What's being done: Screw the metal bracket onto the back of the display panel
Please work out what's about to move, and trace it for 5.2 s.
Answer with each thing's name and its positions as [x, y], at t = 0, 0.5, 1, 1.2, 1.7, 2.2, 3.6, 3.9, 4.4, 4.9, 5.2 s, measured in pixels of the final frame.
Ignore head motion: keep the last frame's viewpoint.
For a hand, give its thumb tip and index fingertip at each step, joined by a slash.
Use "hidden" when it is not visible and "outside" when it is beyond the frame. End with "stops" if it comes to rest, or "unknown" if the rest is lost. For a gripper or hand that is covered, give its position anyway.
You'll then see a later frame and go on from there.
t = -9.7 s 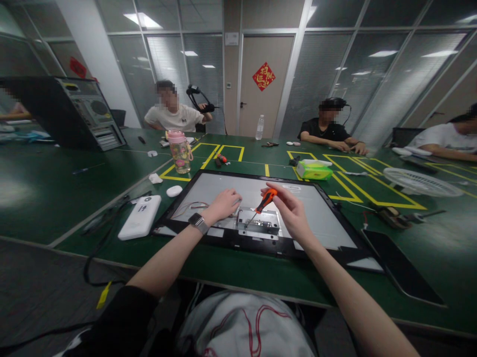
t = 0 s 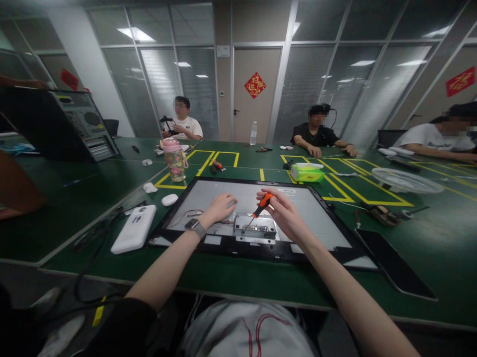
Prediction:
orange and black screwdriver: [259, 209] [258, 208] [257, 209] [258, 209] [277, 204] [275, 207] [278, 209] [276, 210] [275, 206] [277, 207] [277, 210]
right hand: [271, 199]/[265, 191] [268, 202]/[261, 188] [263, 205]/[260, 187] [263, 207]/[260, 187] [277, 198]/[280, 181] [274, 202]/[271, 187] [283, 192]/[278, 192] [284, 193]/[276, 191] [284, 191]/[276, 186] [287, 188]/[280, 185] [285, 190]/[280, 190]

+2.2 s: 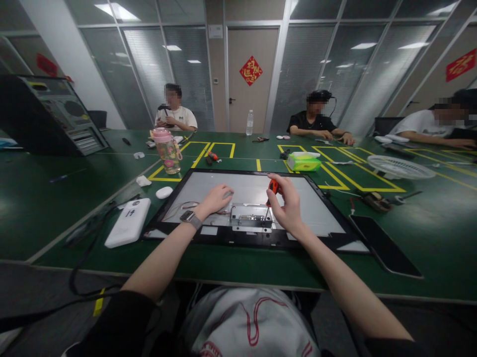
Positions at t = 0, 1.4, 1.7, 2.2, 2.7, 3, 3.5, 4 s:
right hand: [270, 192]/[267, 177] [280, 181]/[274, 181] [280, 183]/[272, 181] [280, 181]/[272, 176] stops

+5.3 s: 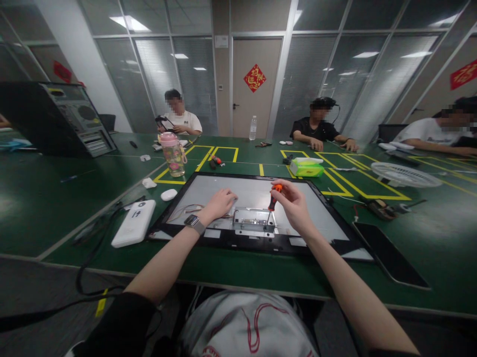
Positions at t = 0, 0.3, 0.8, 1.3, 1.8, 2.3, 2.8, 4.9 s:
orange and black screwdriver: [273, 201] [272, 202] [274, 202] [274, 201] [273, 202] [272, 202] [269, 202] [218, 185]
right hand: [273, 191]/[272, 183] [277, 189]/[272, 182] [282, 185]/[275, 183] [283, 184]/[274, 179] [277, 188]/[272, 181] [276, 190]/[272, 185] [270, 193]/[266, 187] [265, 203]/[263, 204]

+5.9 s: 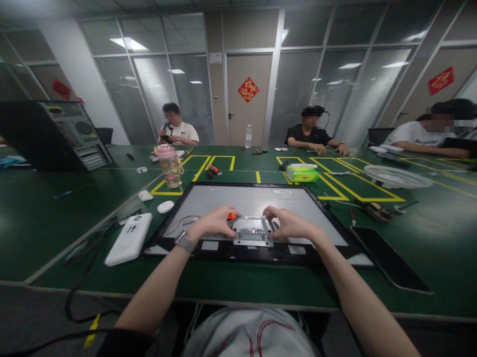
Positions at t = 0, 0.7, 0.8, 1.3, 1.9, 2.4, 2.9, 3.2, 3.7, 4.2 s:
orange and black screwdriver: [231, 216] [230, 214] [228, 207] [230, 207] stops
black smartphone: [390, 259] [390, 259] [390, 259] [390, 259] [390, 259] [384, 258] [378, 255] [382, 256] [385, 257] [386, 257]
left hand: [235, 236]/[242, 218] [239, 234]/[242, 213] [242, 218]/[240, 205] [229, 187]/[232, 195] [233, 190]/[236, 199] [234, 193]/[236, 202] [232, 191]/[234, 200] stops
right hand: [272, 238]/[263, 217] [272, 239]/[267, 219] [272, 239]/[267, 219] [271, 239]/[266, 220] [271, 240]/[264, 219] [357, 229]/[384, 227] [360, 236]/[385, 239] [371, 239]/[396, 237] [402, 271]/[389, 239] [403, 264]/[391, 239]

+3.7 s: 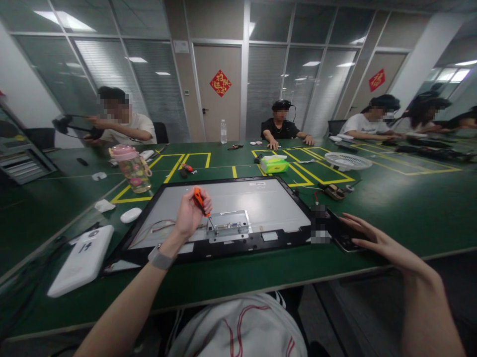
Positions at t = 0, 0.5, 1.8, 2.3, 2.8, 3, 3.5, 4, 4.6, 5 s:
left hand: [199, 188]/[202, 198] [200, 188]/[205, 196] [205, 191]/[210, 189] [207, 192]/[208, 190] [206, 192]/[207, 189] [207, 192]/[206, 189] [206, 191]/[206, 188] [205, 192]/[210, 186] [205, 192]/[211, 190] [205, 192]/[210, 184]
right hand: [351, 239]/[342, 214] [352, 233]/[344, 214] [368, 220]/[367, 214] unknown

